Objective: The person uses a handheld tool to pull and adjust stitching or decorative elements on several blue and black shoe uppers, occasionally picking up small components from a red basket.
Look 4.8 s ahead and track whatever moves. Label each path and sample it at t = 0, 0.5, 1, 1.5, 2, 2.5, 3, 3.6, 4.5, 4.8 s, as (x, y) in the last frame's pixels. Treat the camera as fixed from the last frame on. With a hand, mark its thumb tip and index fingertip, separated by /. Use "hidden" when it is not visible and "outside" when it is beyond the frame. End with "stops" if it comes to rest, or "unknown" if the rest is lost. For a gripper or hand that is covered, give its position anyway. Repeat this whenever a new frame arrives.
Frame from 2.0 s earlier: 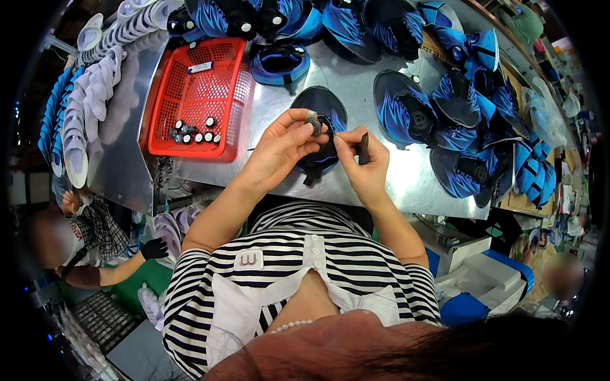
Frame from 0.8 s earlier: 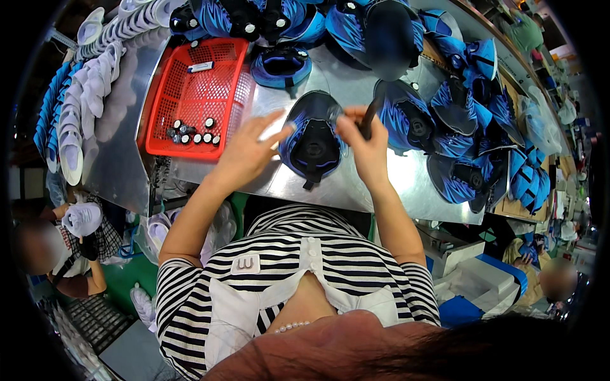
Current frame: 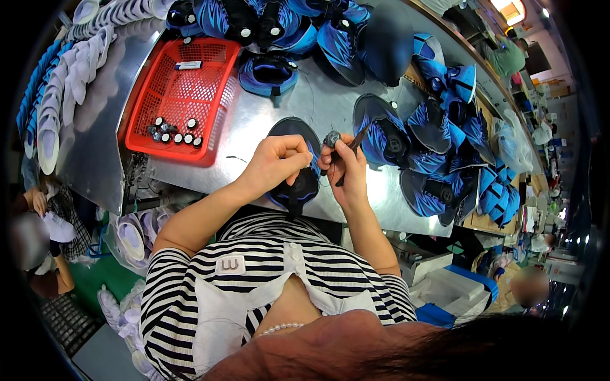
black tweezers: (355, 148) (354, 148) (340, 152) (369, 148) (370, 160) (334, 162) (344, 170) (337, 171) (350, 169) (292, 180)
blue and black shoe upper: (294, 170) (294, 170) (294, 170) (294, 170) (294, 170) (294, 170) (294, 170) (294, 170) (296, 188) (315, 157)
small round lace dial: (332, 139) (333, 141) (315, 152) hidden hidden hidden hidden hidden hidden hidden
left hand: (309, 158)/(304, 167) (308, 160)/(302, 168) (309, 157)/(310, 155) (309, 166)/(314, 160) (315, 152)/(313, 150) (304, 159)/(306, 158) (322, 164)/(321, 164) (317, 162)/(317, 164) (308, 163)/(305, 174) (292, 133)/(302, 140)
right hand: (340, 143)/(335, 139) (341, 144)/(336, 140) (322, 156)/(320, 150) (352, 141)/(352, 147) (354, 150)/(351, 145) (317, 169)/(315, 167) (350, 172)/(348, 158) (341, 175)/(345, 167) (358, 163)/(361, 159) (299, 175)/(303, 168)

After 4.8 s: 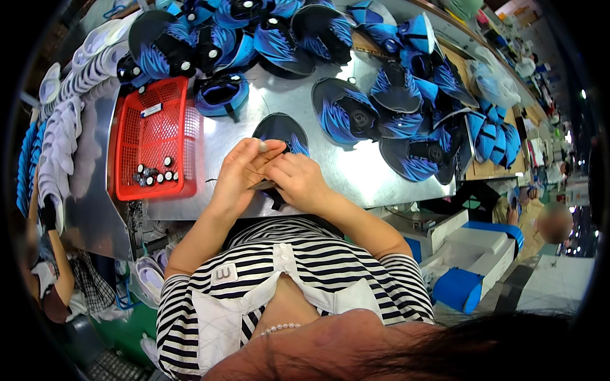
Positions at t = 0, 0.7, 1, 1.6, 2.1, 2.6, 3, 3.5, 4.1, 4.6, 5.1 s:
black tweezers: (265, 185) (331, 161) (306, 164) (306, 164) (329, 159) hidden hidden hidden hidden (307, 130) (318, 146)
blue and black shoe upper: (281, 152) (281, 152) (281, 152) (281, 152) (300, 193) (291, 93) outside hidden hidden hidden hidden
blue and black shoe upper: (346, 112) (346, 112) (346, 112) (346, 112) (346, 112) (346, 112) (346, 112) (295, 134) (283, 168) stops
blue and black shoe upper: (396, 87) (396, 87) (396, 87) (396, 87) (396, 87) (396, 87) (396, 87) (383, 96) (339, 113) stops
small round lace dial: hidden hidden hidden hidden hidden hidden hidden hidden hidden (246, 140) (267, 142)
left hand: (249, 142)/(261, 146) (287, 165)/(293, 162) (281, 162)/(285, 162) (294, 167)/(289, 168) (279, 173)/(283, 185) (255, 46)/(264, 44) (317, 16)/outside (299, 173)/(320, 162) (174, 163)/(172, 152) (245, 144)/(250, 131) (259, 143)/(264, 134)
right hand: (271, 178)/(272, 171) (306, 167)/(307, 165) (310, 169)/(312, 156) (312, 176)/(304, 150) (332, 154)/(333, 150) (367, 112)/(367, 107) (416, 87)/(406, 69) (410, 94)/(409, 80) (356, 129)/(347, 113) (285, 135)/(280, 134) (293, 152)/(290, 143)

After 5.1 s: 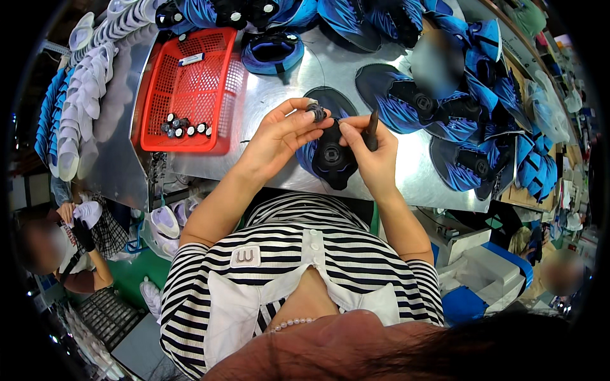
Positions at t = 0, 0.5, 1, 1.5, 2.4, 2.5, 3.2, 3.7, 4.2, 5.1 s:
black tweezers: (372, 130) (360, 128) (358, 126) (375, 129) (391, 123) (391, 123) (393, 123) (386, 125) (373, 131) (360, 131)
small round lace dial: (316, 113) (322, 115) (324, 118) (349, 115) (363, 120) (363, 119) (365, 121) (360, 128) (346, 130) hidden
left hand: (307, 113)/(314, 103) (316, 119)/(319, 108) (319, 120)/(321, 109) (311, 156)/(323, 127) (348, 135)/(342, 137) (348, 135)/(341, 137) (350, 133)/(342, 135) (349, 148)/(349, 110) (339, 155)/(338, 127) (342, 137)/(344, 124)
right hand: (343, 130)/(342, 119) (332, 137)/(345, 124) (332, 138)/(343, 123) (350, 123)/(357, 111) (369, 124)/(368, 115) (368, 124)/(368, 115) (370, 124)/(369, 117) (366, 131)/(367, 127) (350, 134)/(351, 129) (344, 125)/(350, 128)

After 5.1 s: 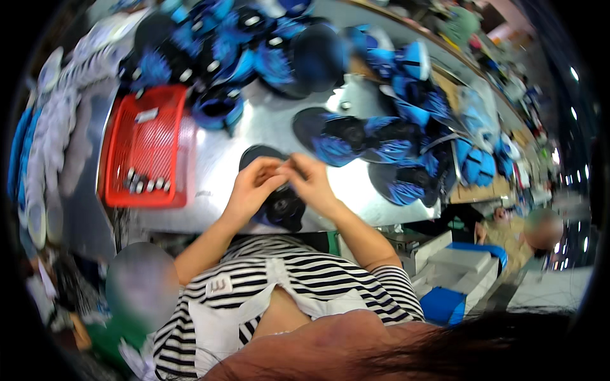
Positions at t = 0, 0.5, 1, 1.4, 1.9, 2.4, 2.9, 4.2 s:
black tweezers: (297, 170) (348, 154) (312, 170) (320, 176) (313, 185) (318, 171) (294, 190) (312, 191)
left hand: (282, 178)/(282, 167) (276, 163)/(273, 147) (288, 174)/(293, 171) (284, 181)/(287, 179) (288, 184)/(285, 187) (278, 179)/(279, 190) (253, 160)/(261, 162) (287, 185)/(286, 187)
right hand: (283, 168)/(288, 170) (332, 157)/(327, 166) (309, 169)/(308, 165) (301, 183)/(303, 179) (307, 199)/(299, 172) (326, 172)/(324, 165) (281, 183)/(282, 182) (305, 205)/(298, 180)

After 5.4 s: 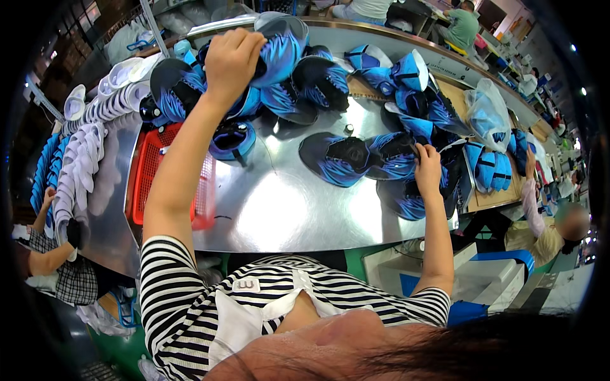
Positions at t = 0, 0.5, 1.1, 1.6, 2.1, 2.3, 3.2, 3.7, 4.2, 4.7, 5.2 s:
black tweezers: hidden hidden hidden (304, 188) (306, 198) (306, 198) (295, 196) (288, 176) (314, 179) (308, 185) (304, 203)
blue and black shoe upper: (276, 52) (285, 38) (285, 38) (285, 38) hidden hidden hidden hidden hidden hidden hidden
blue and black shoe upper: (335, 158) (321, 155) (271, 213) stops
blue and black shoe upper: (391, 156) (382, 160) (342, 170) (349, 168) stops
small round lace dial: hidden hidden hidden hidden (270, 197) (260, 193) (265, 202) (268, 183) (293, 179) (284, 193) (271, 201)
left hand: (264, 45)/(263, 38) (341, 185)/(361, 160) (212, 215)/(217, 202) (192, 184)/(194, 176) (266, 200)/(269, 185) (259, 199)/(262, 179) (263, 206)/(265, 182) (255, 226)/(261, 220) (278, 197)/(278, 206) (283, 202)/(279, 193) (273, 211)/(276, 206)
right hand: (419, 160)/(419, 145) (404, 161)/(408, 151) (348, 185)/(343, 166) (292, 190)/(286, 188) (284, 202)/(285, 203) (283, 201)/(284, 203) (276, 206)/(279, 205) (274, 181)/(273, 181) (298, 180)/(297, 175) (290, 194)/(289, 190) (286, 213)/(284, 196)

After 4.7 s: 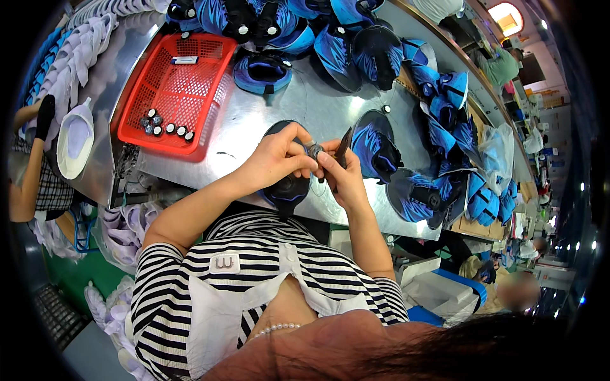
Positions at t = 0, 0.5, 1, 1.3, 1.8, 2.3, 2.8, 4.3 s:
black tweezers: (342, 152) (332, 170) (331, 169) (331, 155) (351, 150) hidden hidden (332, 174)
small round lace dial: (315, 151) (297, 156) (299, 165) (302, 170) hidden hidden hidden hidden
left hand: (313, 162)/(308, 150) (298, 169)/(300, 163) (297, 172)/(297, 166) (299, 177)/(300, 170) (303, 159)/(308, 159) (283, 133)/(294, 132) (320, 148)/(317, 152) (292, 156)/(294, 151)
right hand: (321, 155)/(318, 150) (309, 174)/(312, 154) (308, 174)/(308, 172) (308, 162)/(309, 159) (333, 141)/(329, 142) (346, 154)/(348, 157) (363, 144)/(357, 134) (322, 164)/(321, 156)

